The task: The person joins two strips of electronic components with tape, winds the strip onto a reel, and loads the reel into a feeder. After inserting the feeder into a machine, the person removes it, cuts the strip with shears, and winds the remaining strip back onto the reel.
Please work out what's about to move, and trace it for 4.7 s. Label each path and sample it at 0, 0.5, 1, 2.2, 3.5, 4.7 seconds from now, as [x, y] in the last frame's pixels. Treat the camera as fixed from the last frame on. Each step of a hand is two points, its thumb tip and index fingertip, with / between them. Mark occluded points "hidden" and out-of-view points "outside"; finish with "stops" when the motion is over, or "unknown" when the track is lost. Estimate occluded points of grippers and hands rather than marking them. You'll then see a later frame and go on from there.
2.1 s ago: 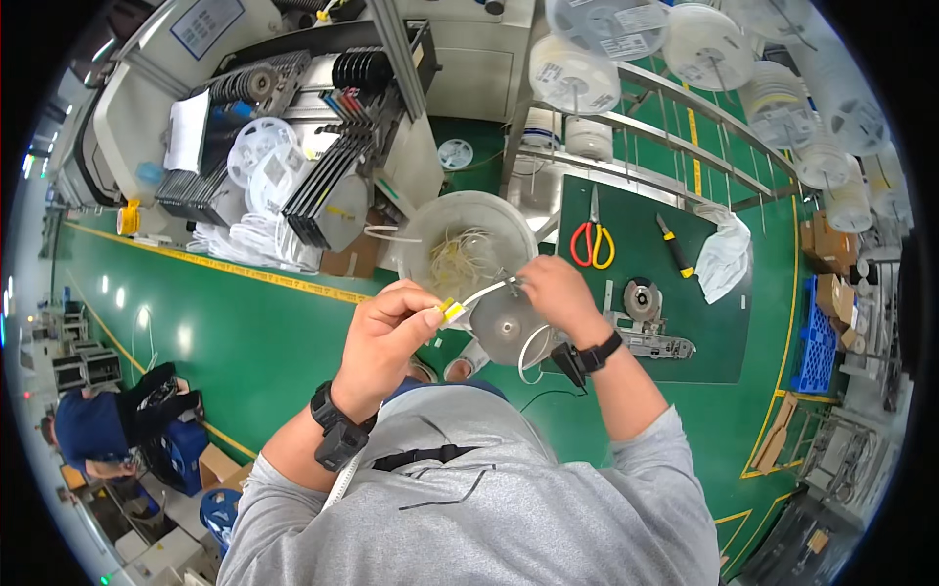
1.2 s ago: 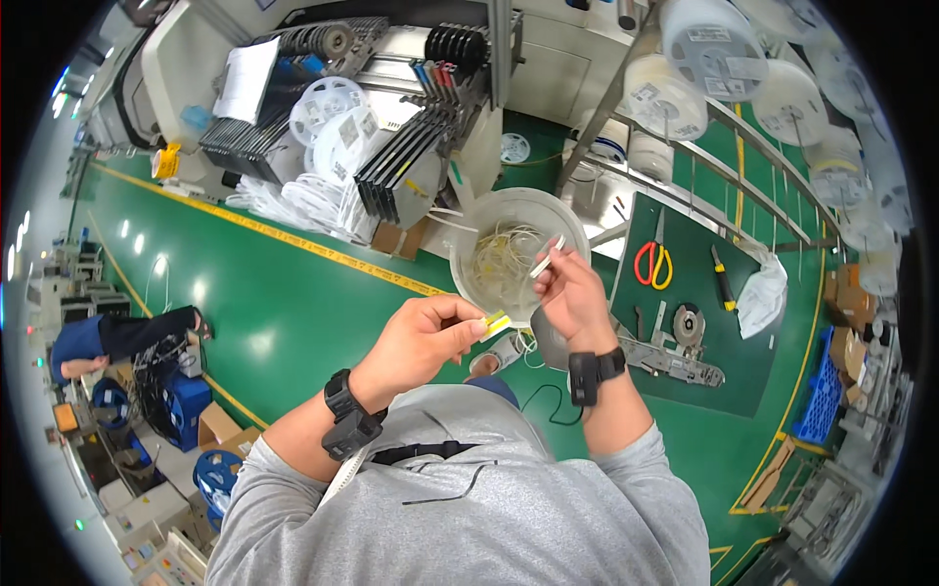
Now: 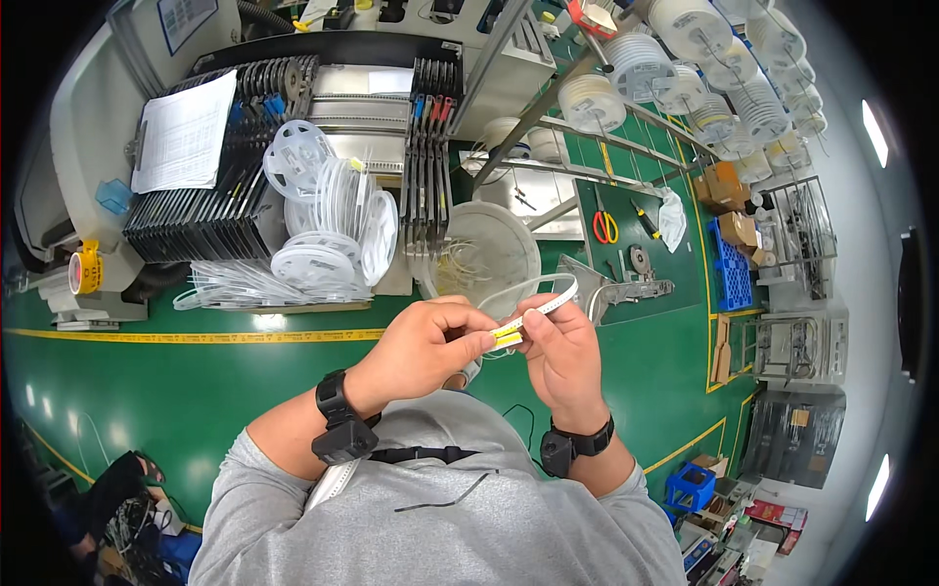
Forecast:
white component reel: [332, 485] [335, 485] [337, 491] [325, 501] [470, 482] [526, 488]
white component strip: [555, 302] [572, 307] [579, 320] [563, 329] [587, 260] [594, 283]
yellow splice tape: [508, 337] [520, 340] [523, 353] [499, 358] [563, 291] [591, 298]
left hand: [493, 340]/[500, 338] [505, 344]/[510, 339] [507, 356]/[512, 352] [485, 363]/[488, 358] [559, 299]/[556, 299] [587, 292]/[584, 299]
right hand: [537, 313]/[523, 303] [549, 318]/[537, 308] [551, 332]/[539, 322] [521, 338]/[511, 328] [577, 282]/[564, 265] [605, 302]/[604, 288]

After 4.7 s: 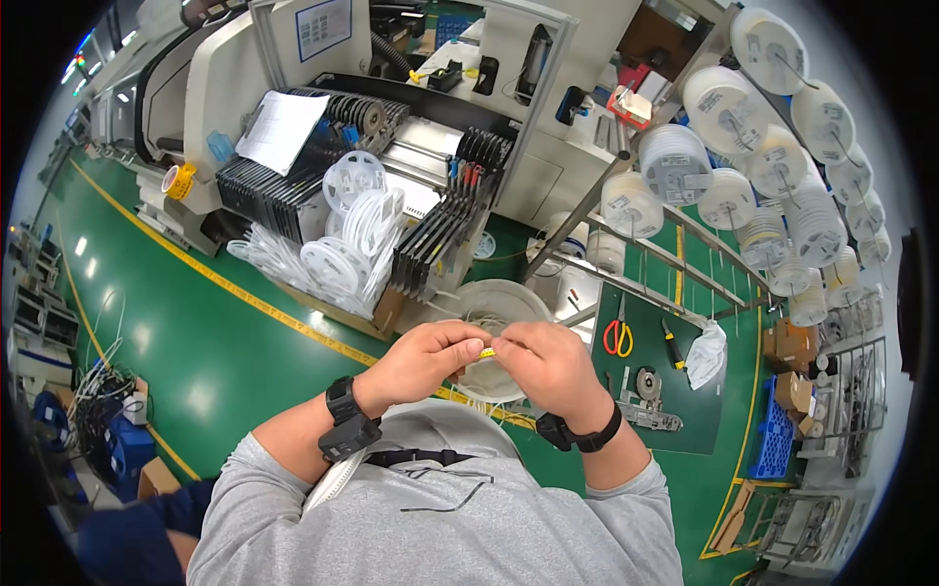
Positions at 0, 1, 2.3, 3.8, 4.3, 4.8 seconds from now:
white component reel: [333, 481] [205, 383] [249, 422] [207, 445] [241, 357] [261, 336]
white component strip: [496, 340] [395, 352] [436, 304] hidden [261, 402] [234, 325]
yellow splice tape: [487, 353] [354, 356] [413, 320] hidden hidden hidden
left hand: [481, 344]/[488, 356] [343, 360]/[336, 360] [386, 339]/[386, 351] [292, 366]/[300, 374] [248, 305]/[260, 315] [245, 299]/[259, 305]
right hand: [503, 364]/[499, 346] [363, 344]/[362, 364] [424, 340]/[428, 333] [216, 431]/[200, 431] [191, 330]/[206, 312] [235, 344]/[252, 333]

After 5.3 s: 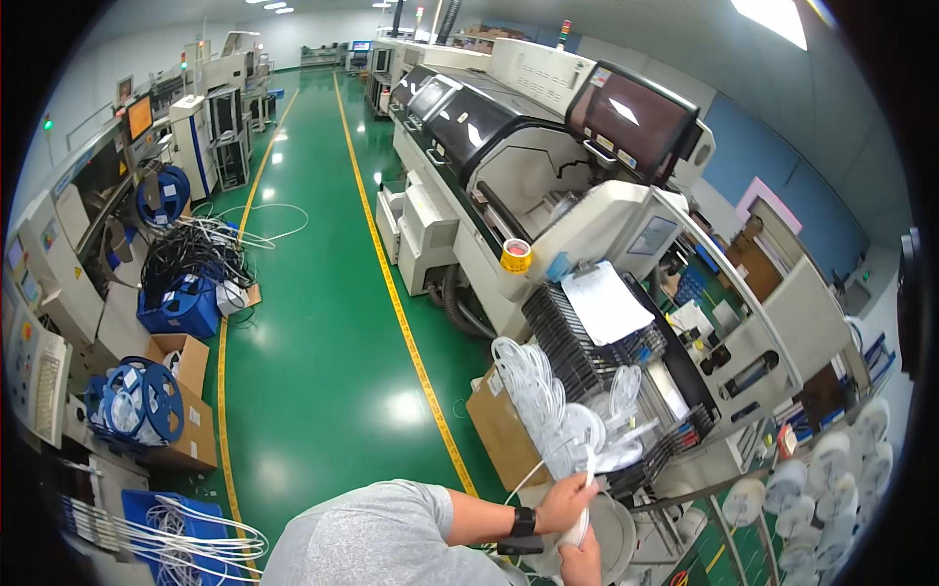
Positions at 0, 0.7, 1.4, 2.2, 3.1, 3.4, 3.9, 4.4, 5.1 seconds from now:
white component reel: [569, 532] [585, 579] [580, 531] [476, 545] [374, 355] [398, 271] [409, 250] [396, 249] [372, 287]
white component strip: [584, 457] [594, 504] [604, 479] [582, 518] [470, 362] [496, 297] [500, 274] [491, 278] [470, 335]
left hand: [594, 490]/[588, 493] [613, 525]/[609, 529] [614, 498]/[612, 504] [545, 553]/[543, 554] [423, 374]/[429, 386] [429, 289]/[433, 296] [457, 266]/[455, 272] [438, 267]/[435, 273] [413, 325]/[417, 335]
right hand: [564, 537]/[567, 518] outside/[591, 566] [571, 544]/[584, 526] [477, 540]/[505, 545] [370, 343]/[384, 364] [401, 266]/[409, 281] [400, 243]/[411, 255] [391, 243]/[396, 253] [361, 278]/[373, 291]

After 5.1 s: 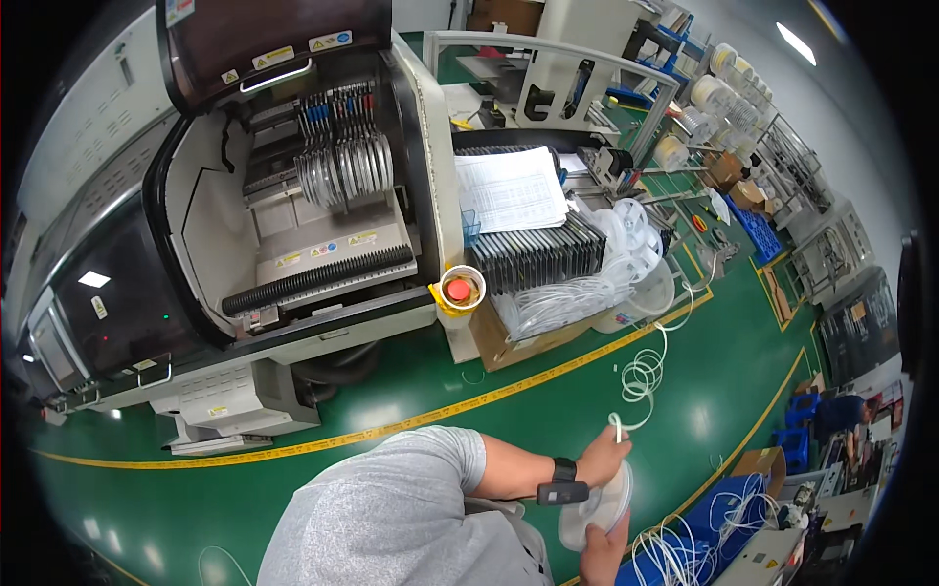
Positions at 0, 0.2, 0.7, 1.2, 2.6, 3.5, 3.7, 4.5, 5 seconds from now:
white component reel: [597, 507] [618, 503] [680, 527] [707, 509] [732, 452] [743, 487] [740, 496] [746, 475] [747, 412]
white component strip: [641, 381] [678, 412] [733, 427] [765, 401] [763, 379] [772, 424] [785, 447] [775, 409] [777, 356]
left hand: [639, 445]/[636, 438] [671, 497]/[677, 481] [718, 487]/[723, 475] [743, 467]/[745, 456] [763, 425]/[766, 421] [766, 453]/[764, 452] [767, 487]/[772, 480] [772, 442]/[773, 438] [771, 387]/[773, 384]
right hand: [592, 524]/[598, 504] [624, 529]/[634, 503] [680, 531]/[694, 495] [701, 523]/[718, 494] [733, 455]/[741, 430] [737, 498]/[749, 477] [738, 508]/[750, 484] [743, 484]/[753, 462] [748, 420]/[756, 398]

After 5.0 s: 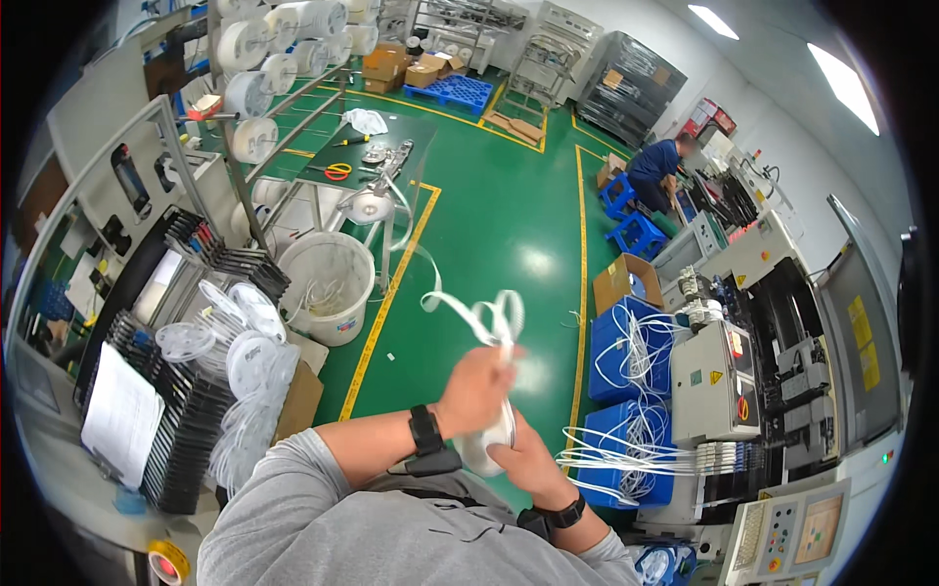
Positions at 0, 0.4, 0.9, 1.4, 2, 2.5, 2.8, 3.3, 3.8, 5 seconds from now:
white component reel: [487, 435] [458, 413] [466, 416] [501, 426] [570, 438] [542, 476] [560, 478] [592, 446] [589, 422] [450, 238]
white component strip: [484, 315] [442, 303] [461, 274] [422, 341] [515, 336] [573, 380] [573, 373] [619, 341] [565, 308] [371, 173]
left hand: [504, 370]/[508, 357] [476, 346]/[479, 332] [476, 351]/[478, 342] [475, 367]/[470, 361] [566, 361]/[547, 329] [574, 412]/[563, 366] [582, 414]/[589, 393] [615, 396]/[612, 380] [583, 369]/[584, 356] [423, 210]/[419, 205]
right hand: [495, 445]/[492, 401] [455, 426]/[460, 381] [471, 426]/[465, 387] [522, 451]/[512, 411] [583, 488]/[593, 437] [607, 363]/[608, 354] [619, 416]/[622, 381] [591, 456]/[586, 431] [592, 443]/[589, 409] [466, 258]/[443, 231]

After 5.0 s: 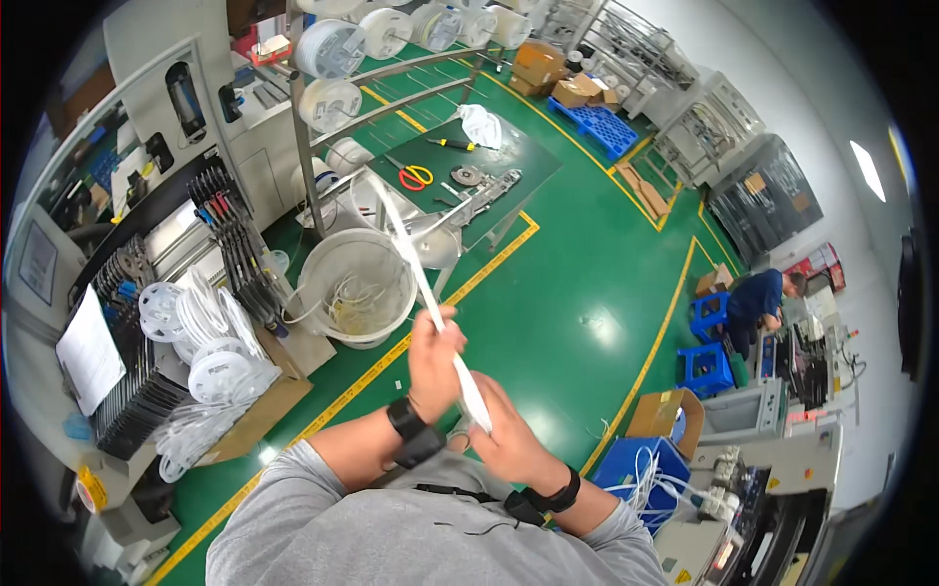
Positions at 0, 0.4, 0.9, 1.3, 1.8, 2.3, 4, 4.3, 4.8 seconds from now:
white component reel: [469, 393] [515, 342] [476, 281] [468, 263] [486, 271] [460, 273] [423, 260] [423, 264] [430, 267]
white component strip: [406, 242] [434, 223] [396, 234] [391, 239] [405, 265] [400, 258] [442, 229] stops
left hand: [454, 332]/[455, 319] [481, 293]/[479, 285] [446, 255]/[442, 251] [441, 244]/[435, 242] [447, 266]/[443, 264] [423, 267]/[419, 264] [405, 275]/[405, 278] [404, 275]/[402, 280] [419, 277]/[408, 280]
right hand: [474, 431]/[465, 377] [523, 358]/[497, 326] [497, 295]/[465, 276] [490, 270]/[460, 260] [509, 270]/[477, 272] [485, 267]/[451, 262] [454, 260]/[456, 269] [459, 264]/[471, 270] [475, 217]/[470, 232]

